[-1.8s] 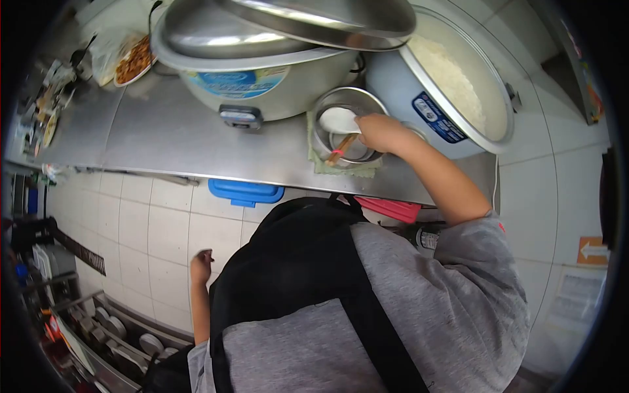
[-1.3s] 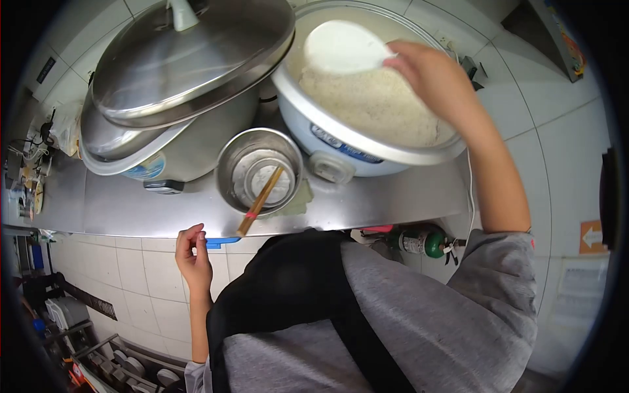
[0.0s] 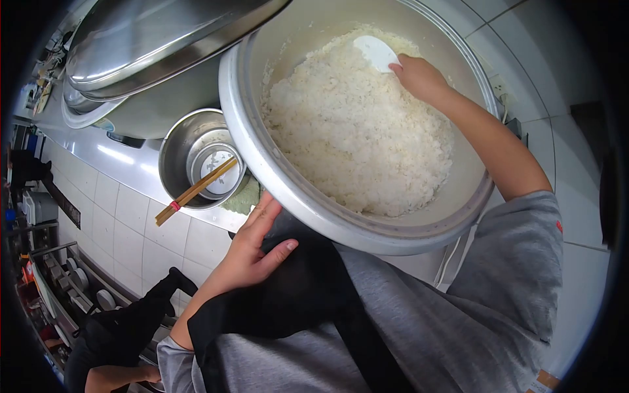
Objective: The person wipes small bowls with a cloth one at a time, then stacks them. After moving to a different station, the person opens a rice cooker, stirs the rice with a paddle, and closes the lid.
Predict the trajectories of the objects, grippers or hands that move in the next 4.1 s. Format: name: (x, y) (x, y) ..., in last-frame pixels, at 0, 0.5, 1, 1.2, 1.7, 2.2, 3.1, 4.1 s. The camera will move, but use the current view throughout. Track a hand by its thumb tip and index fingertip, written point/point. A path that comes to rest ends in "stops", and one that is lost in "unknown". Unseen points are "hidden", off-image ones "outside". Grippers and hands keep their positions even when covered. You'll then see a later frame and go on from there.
white plastic rice paddle: (383, 57) (381, 53) (374, 85) (385, 77) (392, 106) (378, 63) (400, 89) (418, 145)
right hand: (392, 62)/(401, 65) (396, 55)/(407, 51) (383, 91)/(396, 91) (398, 81)/(407, 77) (407, 111)/(418, 109) (393, 53)/(394, 50) (408, 92)/(420, 88) (430, 150)/(445, 155)

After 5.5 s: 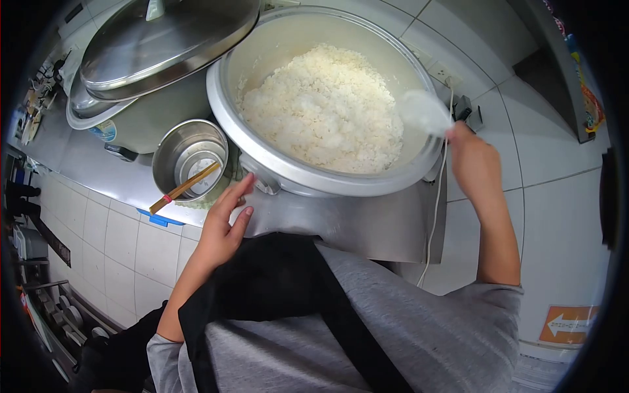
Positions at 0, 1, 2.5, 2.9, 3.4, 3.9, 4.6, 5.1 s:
white plastic rice paddle: (434, 118) (194, 154) (198, 156) (198, 156) (198, 156) hidden hidden hidden
steel rice cooker lid with white handle: (167, 41) (167, 41) (328, 75) (317, 66) (317, 66) hidden hidden hidden
left hand: (250, 207)/(251, 173) (144, 262)/(146, 252) (153, 262)/(154, 253) (129, 275)/(128, 265) (66, 281)/(66, 276) (60, 268)/(61, 270) (55, 288)/(57, 288) (40, 270)/(42, 271)
right hand: (451, 132)/(457, 135) (187, 164)/(192, 154) (363, 30)/(337, 6) (106, 95)/(113, 84) (58, 257)/(59, 257) (46, 214)/(44, 214) (27, 176)/(28, 175) (32, 119)/(32, 117)

